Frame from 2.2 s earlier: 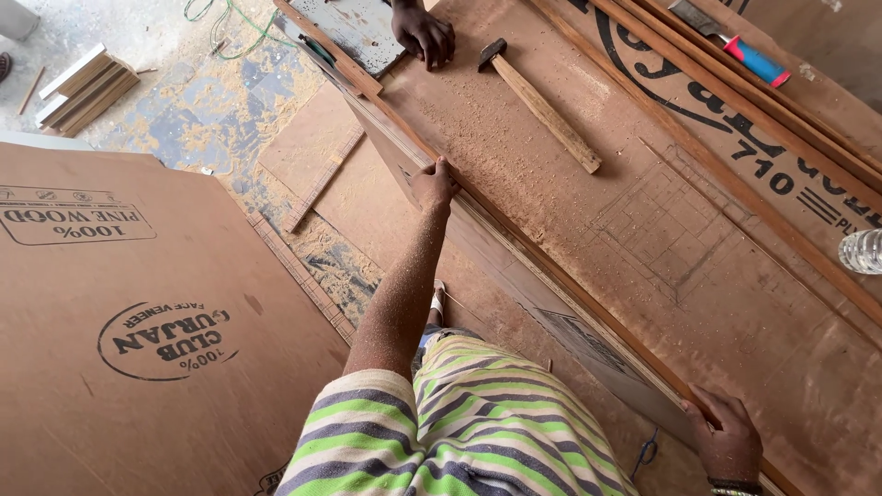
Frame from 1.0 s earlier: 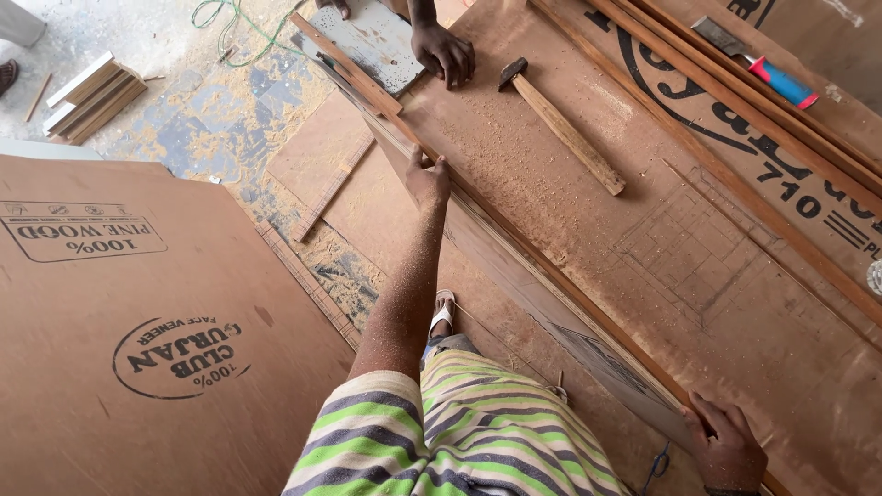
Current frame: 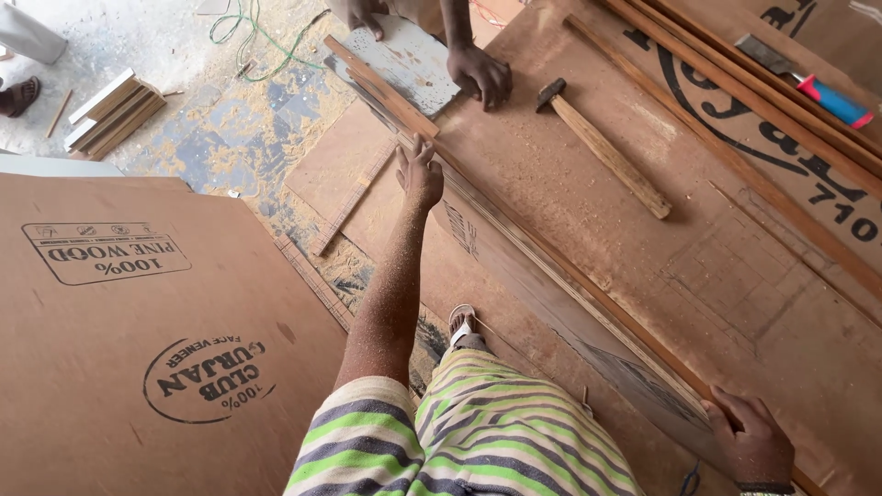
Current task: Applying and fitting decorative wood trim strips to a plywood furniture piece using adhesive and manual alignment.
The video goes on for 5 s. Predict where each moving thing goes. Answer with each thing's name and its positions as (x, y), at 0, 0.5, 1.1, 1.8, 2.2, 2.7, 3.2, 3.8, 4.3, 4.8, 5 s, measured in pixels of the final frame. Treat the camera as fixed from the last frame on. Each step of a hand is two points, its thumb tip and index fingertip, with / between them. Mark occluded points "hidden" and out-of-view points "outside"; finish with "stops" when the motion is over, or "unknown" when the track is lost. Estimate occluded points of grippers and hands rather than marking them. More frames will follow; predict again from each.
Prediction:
long thin wood trim strip: (579, 282) (576, 282) (556, 267) (550, 259) (545, 253) (547, 250) (533, 244) (523, 228) (536, 231) (525, 224) (520, 225)
left hand: (431, 165)/(435, 142) (441, 167)/(426, 142) (452, 179)/(418, 132) (486, 187)/(477, 193) (482, 182)/(490, 199) (476, 180)/(486, 196) (467, 175)/(475, 195) (458, 163)/(448, 167) (467, 165)/(479, 182) (462, 159)/(471, 183) (454, 157)/(461, 184)
right hand: (708, 407)/(717, 389) (692, 392)/(703, 380) (684, 385)/(691, 361) (658, 354)/(667, 360) (653, 352)/(660, 365) (708, 400)/(725, 404) (686, 398)/(710, 404) (672, 362)/(691, 380) (662, 347)/(683, 354) (647, 339)/(658, 358) (674, 351)/(683, 377)

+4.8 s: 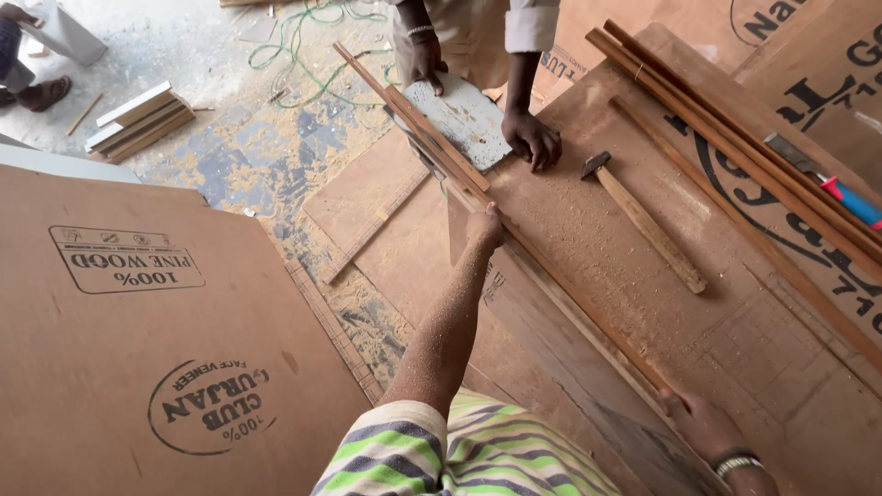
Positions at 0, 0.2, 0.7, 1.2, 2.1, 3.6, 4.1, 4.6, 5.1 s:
long thin wood trim strip: (549, 269) (543, 269) (541, 264) (532, 247) (506, 226) (482, 193) (449, 147) (442, 138) (427, 134)
left hand: (492, 201)/(497, 225) (483, 198)/(487, 224) (481, 191)/(489, 208) (503, 211)/(506, 232) (499, 213)/(486, 197) (482, 187)/(491, 207) (499, 202)/(503, 222) (486, 186)/(490, 203) (493, 195)/(498, 215)
right hand: (665, 393)/(674, 413) (692, 407)/(699, 435) (672, 395)/(688, 414) (639, 364)/(655, 377) (638, 355)/(653, 367) (619, 335)/(632, 347) (598, 321)/(614, 329) (608, 319)/(619, 340) (595, 302)/(606, 318)

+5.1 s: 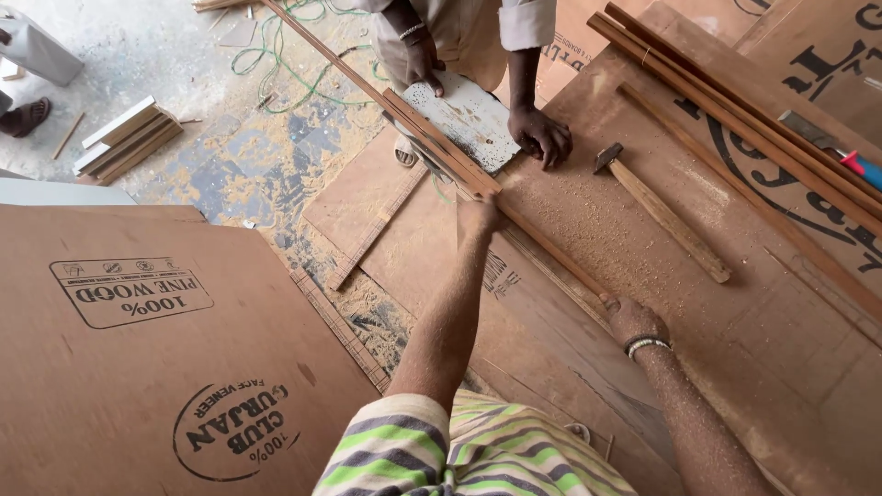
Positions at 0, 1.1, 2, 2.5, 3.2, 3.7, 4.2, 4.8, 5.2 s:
long thin wood trim strip: (420, 135) (407, 124) (396, 99) (365, 82) (329, 52) (609, 141) outside outside (704, 420)
left hand: (493, 192)/(499, 211) (501, 202)/(496, 223) (378, 82)/(377, 87) (355, 71)/(354, 77) outside (649, 83)/(631, 67) outside outside (766, 429)/(754, 409)
right hand: (605, 293)/(616, 308) (586, 289)/(605, 300) (565, 278)/(585, 291) (544, 253)/(564, 268) (545, 278)/(566, 294) (568, 343)/(589, 335) (717, 437)/(734, 400) outside outside

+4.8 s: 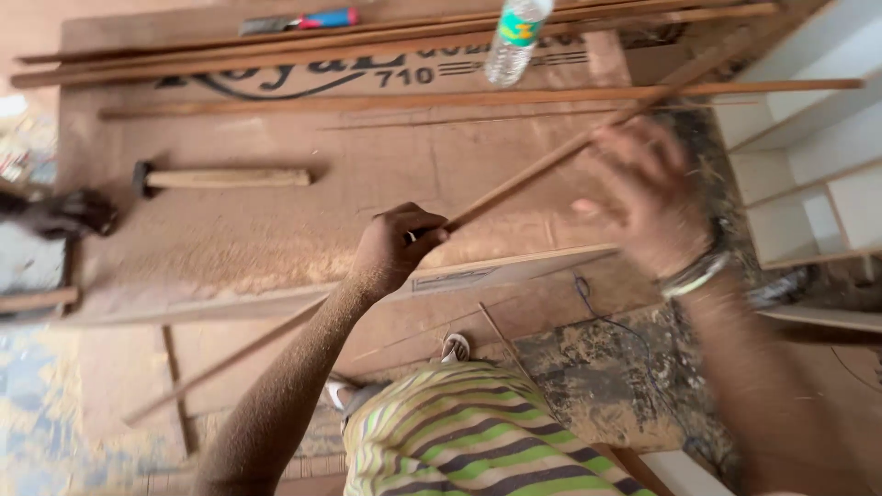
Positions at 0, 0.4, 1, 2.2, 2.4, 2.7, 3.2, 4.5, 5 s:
long thin wood trim strip: (462, 220) (380, 276) (327, 285) (308, 291) (306, 292) (318, 291) (301, 289) (270, 283) (267, 285)
left hand: (443, 234)/(443, 224) (352, 264)/(339, 258) (257, 301)/(266, 294) (209, 308)/(226, 302) (204, 310)/(220, 304) (188, 315)/(207, 308) (172, 315)/(191, 311) (148, 326)/(121, 324) (148, 337)/(111, 322)
right hand: (572, 208)/(581, 160) (554, 247)/(554, 230) (526, 238)/(536, 246) (504, 259)/(519, 258) (501, 252)/(518, 261) (529, 248)/(544, 256) (508, 247)/(530, 253) (475, 238)/(502, 243) (462, 235)/(493, 240)

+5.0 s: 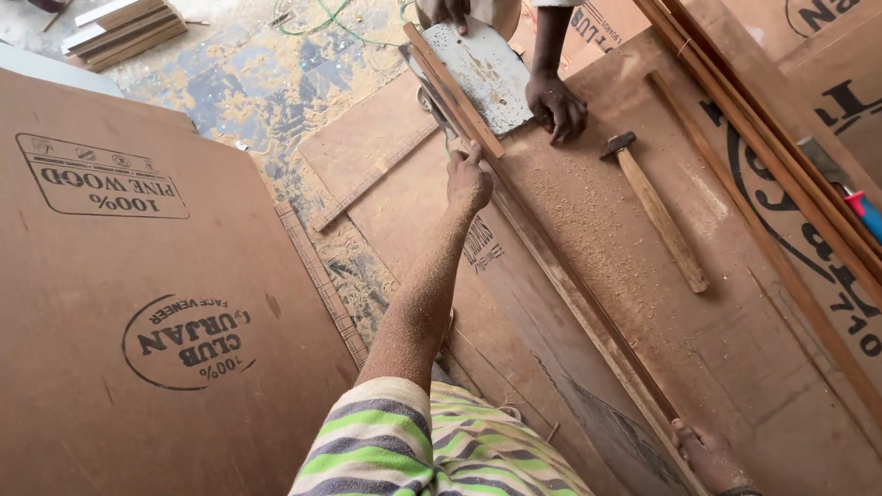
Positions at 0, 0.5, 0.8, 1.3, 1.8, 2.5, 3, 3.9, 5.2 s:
long thin wood trim strip: (551, 251) (548, 244) (552, 247) (545, 236) (537, 220) (515, 211) (514, 264) (812, 407) (751, 381)
thin split wood strip: hidden hidden hidden hidden hidden (528, 206) (629, 224) outside outside
left hand: (477, 179)/(478, 143) (493, 186)/(485, 157) (530, 206)/(529, 213) (523, 193)/(521, 204) (512, 176)/(504, 189) (504, 169)/(500, 183) (521, 261)/(524, 260) (847, 419)/(850, 410) (694, 304)/(691, 308)
right hand: (676, 417)/(680, 449) (669, 398)/(671, 433) (663, 390)/(663, 418) (653, 383)/(656, 416) (639, 358)/(640, 391) (618, 329)/(611, 347) (730, 434)/(711, 433) outside outside

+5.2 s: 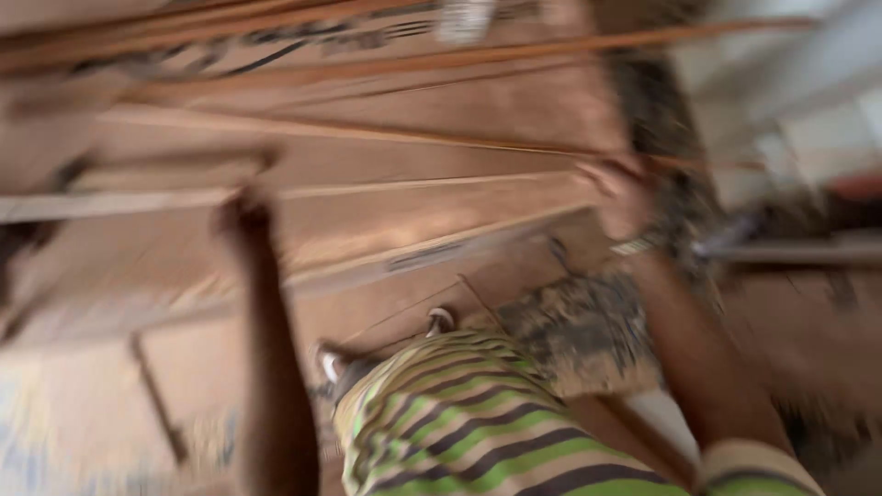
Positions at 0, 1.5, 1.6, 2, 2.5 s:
long thin wood trim strip: (303, 192) hidden hidden (211, 302) (219, 314)
left hand: (239, 198)/(242, 203) (488, 275)/(508, 264) (385, 196)/(409, 171) (164, 313)/(176, 290) (119, 342)/(126, 316)

